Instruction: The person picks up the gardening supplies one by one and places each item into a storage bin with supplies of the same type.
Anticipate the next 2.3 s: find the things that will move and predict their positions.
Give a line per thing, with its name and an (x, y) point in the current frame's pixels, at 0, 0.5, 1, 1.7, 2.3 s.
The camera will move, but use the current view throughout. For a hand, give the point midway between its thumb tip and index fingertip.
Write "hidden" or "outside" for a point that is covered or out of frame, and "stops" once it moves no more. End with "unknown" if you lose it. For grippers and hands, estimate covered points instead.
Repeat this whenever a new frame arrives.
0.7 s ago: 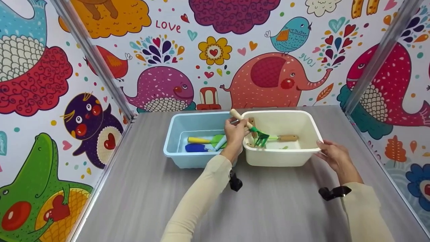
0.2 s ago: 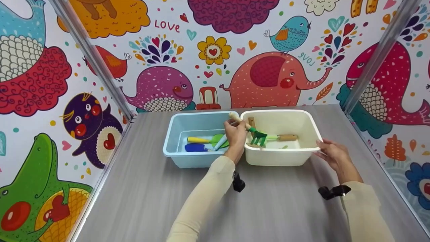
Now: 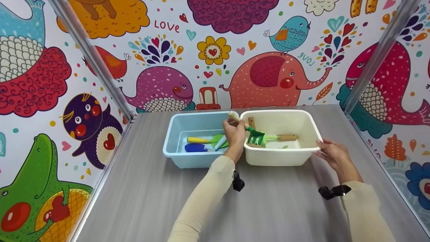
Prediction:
dark green hand rake with pale wooden handle: (249, 128) (252, 134) (257, 136) hidden hidden
left hand: (239, 122) (246, 123) (253, 129) (255, 132) (251, 137)

